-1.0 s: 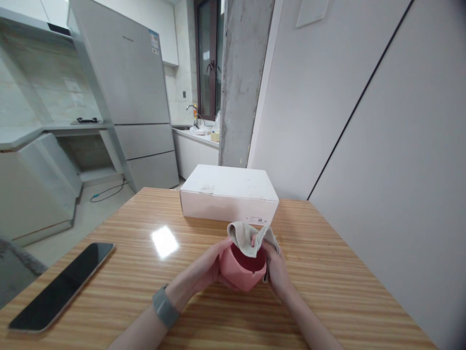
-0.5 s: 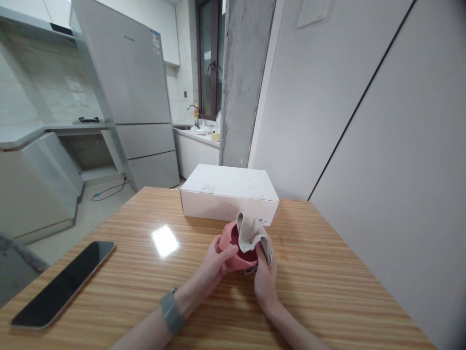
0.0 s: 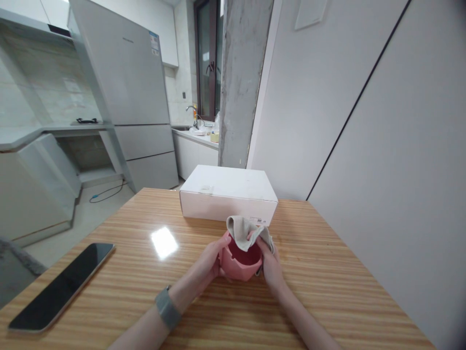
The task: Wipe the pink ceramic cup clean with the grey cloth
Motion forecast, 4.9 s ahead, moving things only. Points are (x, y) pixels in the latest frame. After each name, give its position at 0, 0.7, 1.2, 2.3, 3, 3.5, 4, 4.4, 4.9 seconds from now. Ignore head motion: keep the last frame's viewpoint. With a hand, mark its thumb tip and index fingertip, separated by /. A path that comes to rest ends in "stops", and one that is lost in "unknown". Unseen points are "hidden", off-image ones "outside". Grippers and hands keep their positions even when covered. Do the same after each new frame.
pink ceramic cup: (241, 260) (240, 256) (240, 251) (234, 242) (233, 246) (237, 245) (235, 245) (247, 250) (232, 243)
grey cloth: (250, 234) (248, 232) (254, 232) (254, 231) (262, 226) (258, 233) (256, 238) (259, 224) (255, 239)
left hand: (230, 238)/(240, 239) (230, 235)/(239, 234) (235, 239)/(238, 238) (235, 238)/(235, 229) (230, 245)/(229, 224) (223, 230)/(233, 230) (221, 227)/(234, 230) (241, 248)/(237, 233) (236, 239)/(222, 226)
right hand: (256, 235)/(250, 233) (255, 232)/(249, 231) (257, 236)/(252, 231) (258, 237)/(253, 233) (266, 226)/(258, 221) (261, 232)/(244, 230) (260, 238)/(255, 233) (264, 230)/(252, 232) (258, 240)/(256, 233)

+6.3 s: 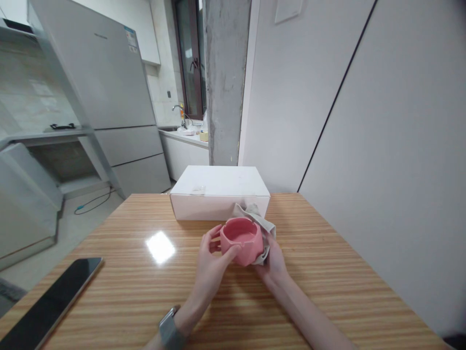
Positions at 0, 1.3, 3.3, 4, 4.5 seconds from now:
pink ceramic cup: (242, 240) (238, 243) (241, 239) (230, 241) (242, 241)
grey cloth: (260, 226) (256, 226) hidden (251, 234) (265, 228)
left hand: (236, 243)/(222, 225) (249, 266)/(221, 218) (237, 249)/(222, 221) (240, 248)/(216, 216) (242, 256)/(223, 219)

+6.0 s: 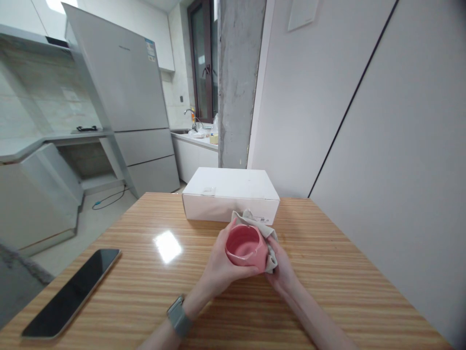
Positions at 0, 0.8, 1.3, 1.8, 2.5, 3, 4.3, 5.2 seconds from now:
pink ceramic cup: (246, 249) (247, 244) (233, 243) (240, 244) (247, 246) (235, 238) (252, 256) (246, 242)
grey cloth: (264, 233) (269, 229) (246, 241) (251, 233) (257, 224) (260, 240) hidden (269, 240)
left hand: (258, 270)/(237, 220) (256, 264)/(235, 220) (228, 229)/(236, 225) (244, 246)/(231, 228) (251, 270)/(238, 220) (244, 254)/(220, 218) (257, 271)/(228, 218) (244, 252)/(231, 229)
right hand: (264, 231)/(255, 228) (273, 230)/(265, 226) (252, 256)/(248, 243) unknown

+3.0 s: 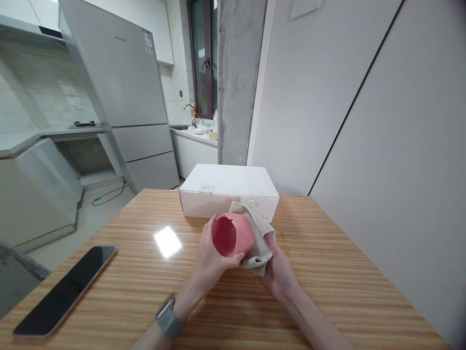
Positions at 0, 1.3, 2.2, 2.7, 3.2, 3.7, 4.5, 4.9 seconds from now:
pink ceramic cup: (232, 236) (249, 255) (243, 241) (230, 235) (242, 243) (233, 239) (242, 244) (233, 236)
left hand: (241, 252)/(217, 216) (254, 270)/(225, 216) (241, 251)/(228, 227) (243, 247)/(216, 219) (243, 249)/(228, 221) (246, 253)/(220, 219) (246, 258)/(229, 219) (244, 252)/(221, 216)

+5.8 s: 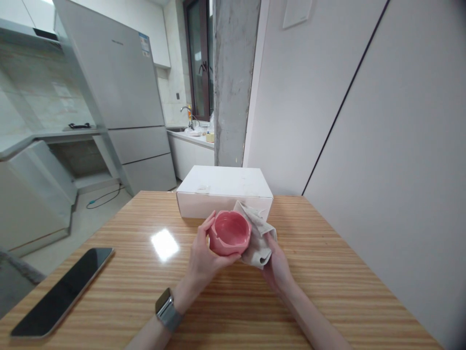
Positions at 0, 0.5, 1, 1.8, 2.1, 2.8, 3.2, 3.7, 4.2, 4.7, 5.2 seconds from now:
pink ceramic cup: (230, 233) (234, 237) (286, 249) (303, 243) (303, 245) (299, 244) stops
grey cloth: (258, 236) (314, 293) (328, 309) (342, 321) (335, 319) (347, 322) stops
left hand: (238, 254)/(215, 216) (232, 239)/(219, 228) (298, 261)/(272, 229) (318, 260)/(295, 226) (310, 259)/(297, 233) (228, 303)/(230, 316) stops
right hand: (263, 228)/(255, 224) (327, 276)/(317, 278) (338, 297)/(333, 266) (355, 304)/(342, 278) (336, 285)/(334, 270) (244, 307)/(240, 318) (245, 314)/(240, 323) stops

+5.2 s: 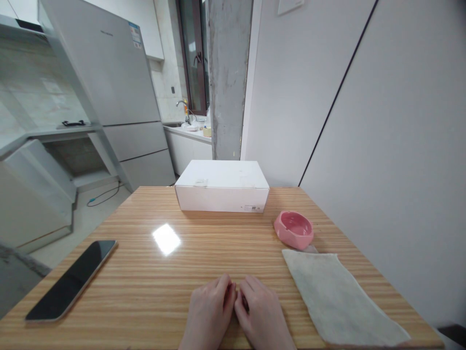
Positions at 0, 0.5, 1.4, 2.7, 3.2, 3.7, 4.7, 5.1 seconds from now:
pink ceramic cup: (293, 229) (293, 229) (278, 221) (175, 222) stops
grey cloth: (335, 297) (335, 297) (335, 297) (337, 295) (239, 291) (150, 286) (143, 292) (143, 292)
left hand: (227, 285)/(230, 296) (238, 278)/(243, 284) (283, 233)/(267, 207) (220, 241)/(220, 232) (226, 294)/(226, 278) (134, 289)/(136, 271) (225, 294)/(226, 305) (225, 295)/(225, 307)
right hand: (242, 294)/(238, 302) (242, 294)/(234, 295) (244, 291)/(238, 297) (307, 309)/(304, 290) unknown

